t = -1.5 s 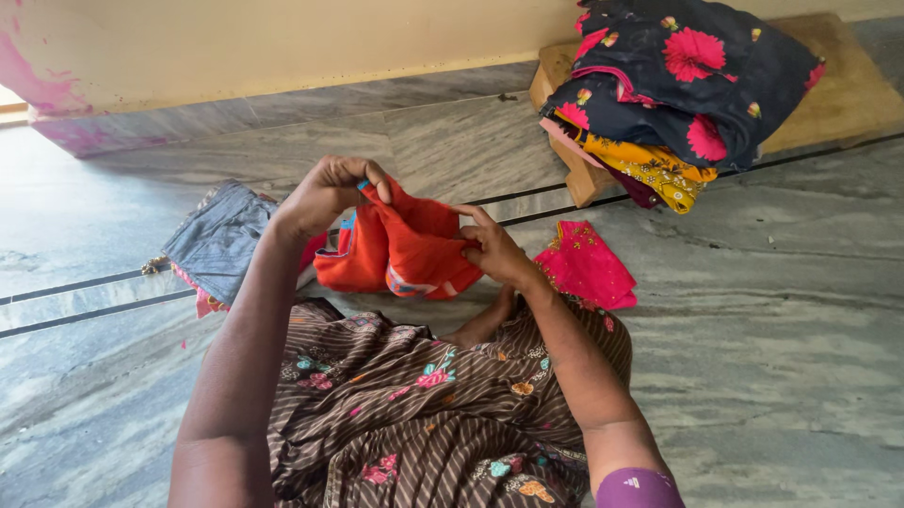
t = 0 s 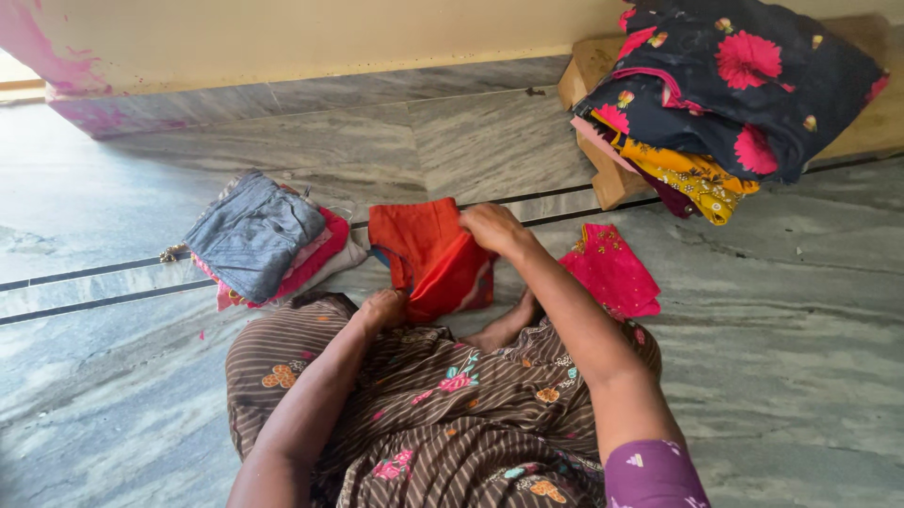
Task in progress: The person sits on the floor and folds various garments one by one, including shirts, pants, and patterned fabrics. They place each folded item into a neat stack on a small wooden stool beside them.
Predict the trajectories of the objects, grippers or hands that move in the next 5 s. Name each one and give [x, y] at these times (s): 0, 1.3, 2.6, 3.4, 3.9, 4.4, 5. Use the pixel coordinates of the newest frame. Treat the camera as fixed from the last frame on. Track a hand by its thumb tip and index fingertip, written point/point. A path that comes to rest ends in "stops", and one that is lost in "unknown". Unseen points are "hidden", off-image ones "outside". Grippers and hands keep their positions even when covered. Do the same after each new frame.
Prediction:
orange-red blouse with blue trim: [431, 258] [415, 232] [243, 233] [256, 244] stops
pink embroidered blouse: [612, 272] [612, 272] [612, 272] [582, 259] [460, 213] [439, 288] [440, 284]
left hand: [404, 318]/[399, 311] [411, 277]/[420, 246] [309, 246]/[277, 224] [314, 250]/[289, 214] [371, 242]/[340, 194] [404, 268]/[398, 258] [423, 300]/[417, 269]
right hand: [472, 225]/[470, 229] [433, 257]/[434, 251] [572, 315]/[583, 280] [587, 261]/[586, 235] [491, 213]/[477, 191] [449, 245]/[444, 241] [453, 261]/[460, 239]

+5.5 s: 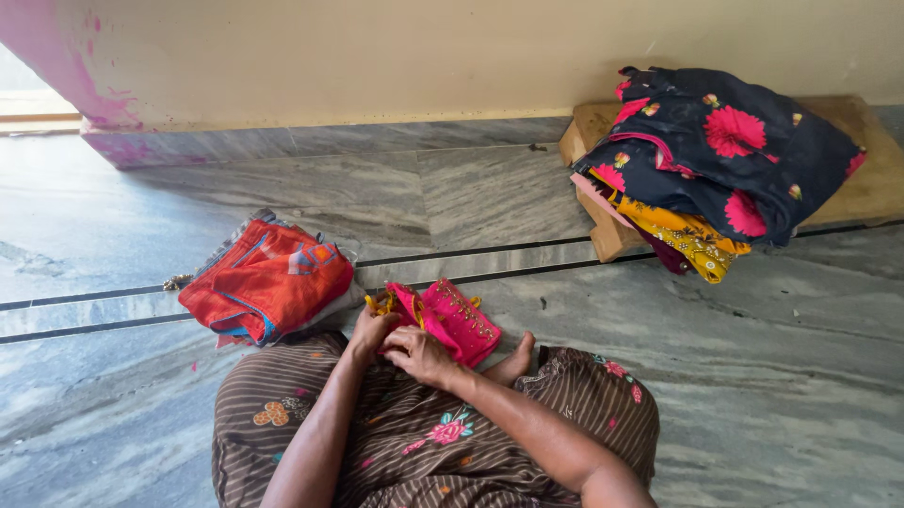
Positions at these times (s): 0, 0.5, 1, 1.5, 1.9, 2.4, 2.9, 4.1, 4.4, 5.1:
orange-red blouse with blue trim: [266, 282] [266, 282] [266, 282] [266, 282] [266, 282] [266, 282] [265, 287] [245, 310] [217, 355] [217, 355]
pink embroidered blouse: [446, 322] [433, 335] [433, 346] [501, 197] [476, 261] [457, 298] [431, 296] [434, 256] [272, 239] [278, 310]
left hand: [399, 310]/[397, 293] [405, 326]/[386, 278] [401, 310]/[403, 293] [473, 133]/[477, 118] [430, 293]/[431, 277] [439, 278]/[439, 251] [335, 257]/[315, 231] [245, 285]/[221, 273] [184, 276]/[134, 248] [281, 349]/[283, 313]
right hand: [390, 351]/[388, 345] [422, 328]/[414, 310] [424, 318]/[412, 295] [516, 180]/[520, 164] [474, 290]/[467, 266] [474, 298]/[491, 274] [450, 314]/[482, 267] [447, 262]/[464, 214] [335, 253]/[342, 178] [447, 245]/[442, 228]

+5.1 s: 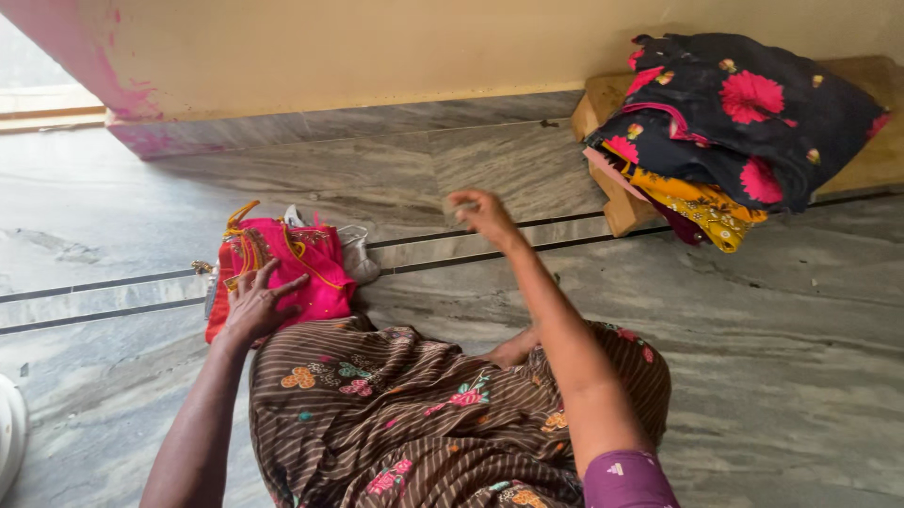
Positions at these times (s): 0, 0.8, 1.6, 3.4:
pink embroidered blouse: [294, 271] [316, 277] stops
dark garment with pink flowers: [746, 116] [768, 126] [567, 57] [493, 111]
left hand: [299, 316]/[301, 282] [309, 286]/[301, 274] [306, 275]/[302, 265] unknown
right hand: [458, 215]/[453, 198] [840, 142]/[897, 159] outside [489, 215]/[515, 185]

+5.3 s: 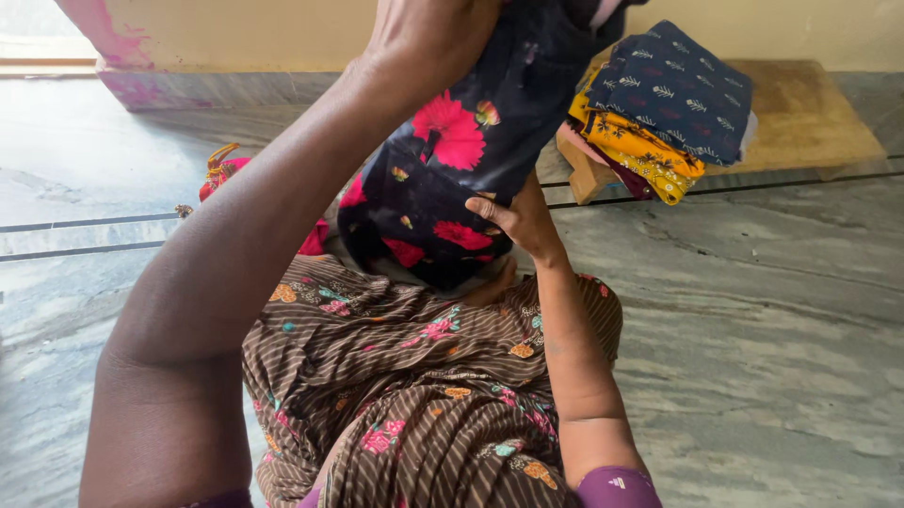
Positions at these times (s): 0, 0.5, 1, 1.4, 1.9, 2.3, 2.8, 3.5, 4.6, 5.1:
dark garment with pink flowers: [459, 148] [440, 148] [341, 232] [358, 271] [353, 262] [362, 258] [363, 258] [319, 23] [310, 125] [310, 125]
right hand: [466, 205]/[495, 139] [408, 268]/[403, 222] [397, 357]/[376, 345] [407, 386]/[382, 368] [442, 285]/[428, 296] [404, 289]/[385, 298] [424, 278]/[401, 283] [528, 196]/[519, 190] [698, 142]/[729, 136] [733, 131]/[732, 134]

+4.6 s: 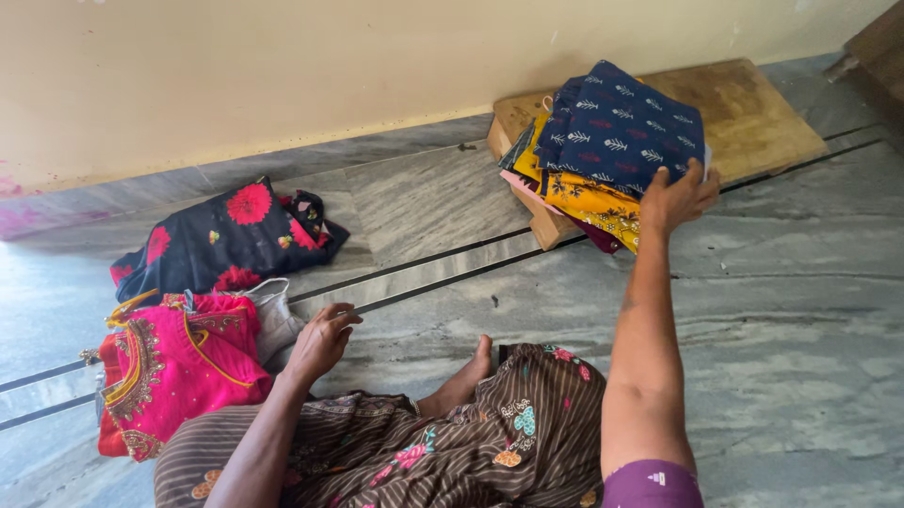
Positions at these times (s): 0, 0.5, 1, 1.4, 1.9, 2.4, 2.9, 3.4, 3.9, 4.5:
navy patterned garment: [624, 130] [630, 129] [519, 143] [373, 296] [379, 305] [399, 303] [369, 330] [364, 318] [389, 304] [371, 291]
left hand: [349, 331]/[359, 320] [355, 343]/[365, 333] [361, 329]/[362, 325] [318, 306]/[307, 309] [358, 351]/[338, 304] [360, 314]/[344, 294] [294, 360]/[295, 351] [313, 316]/[292, 291] [385, 311]/[341, 288] [342, 302]/[325, 282]
right hand: [659, 173]/[690, 162] [692, 153]/[691, 156] [515, 179]/[530, 159] [339, 359]/[332, 353] [404, 253]/[419, 220] [424, 254]/[431, 250] [294, 411]/[295, 410] [378, 294]/[354, 308] [464, 262]/[466, 256] [407, 282]/[411, 260]

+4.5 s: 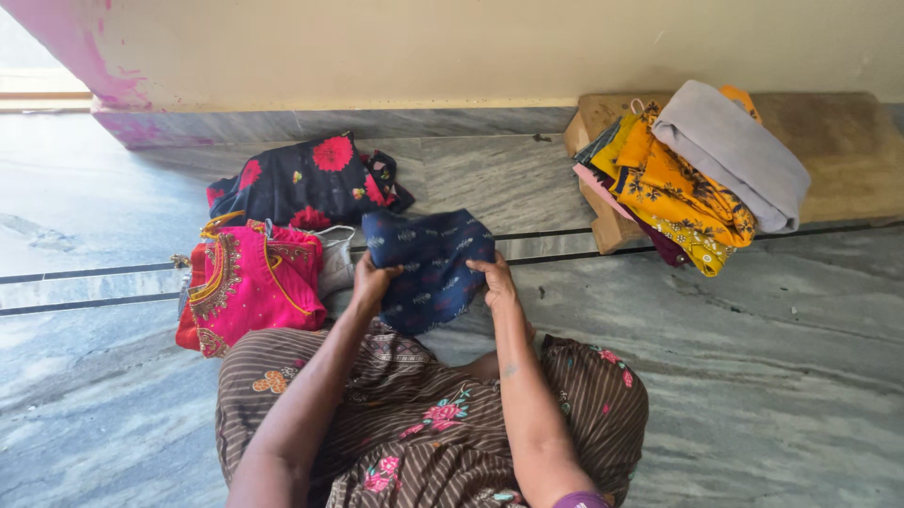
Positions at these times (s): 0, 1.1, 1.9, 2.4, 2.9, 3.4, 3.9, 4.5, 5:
navy patterned garment: [428, 265] [310, 173] stops
pale lavender pants: [732, 152] [752, 162] [768, 164] [876, 101] [474, 191] [508, 216] [506, 269] [639, 148] [410, 284]
left hand: [403, 268]/[390, 246] [391, 272]/[399, 261] [394, 278]/[399, 275] [406, 278]/[410, 270] [380, 260]/[372, 242] [410, 277]/[396, 245] [512, 223]/[502, 183] [588, 33]/[572, 47] [356, 223]/[341, 211]
right hand: [466, 263]/[474, 243] [704, 192]/[719, 171] [736, 150]/[741, 148] outside [542, 185]/[542, 169] [572, 200]/[567, 181] [547, 214]/[536, 202] [710, 223]/[708, 215] [611, 216]/[607, 210]

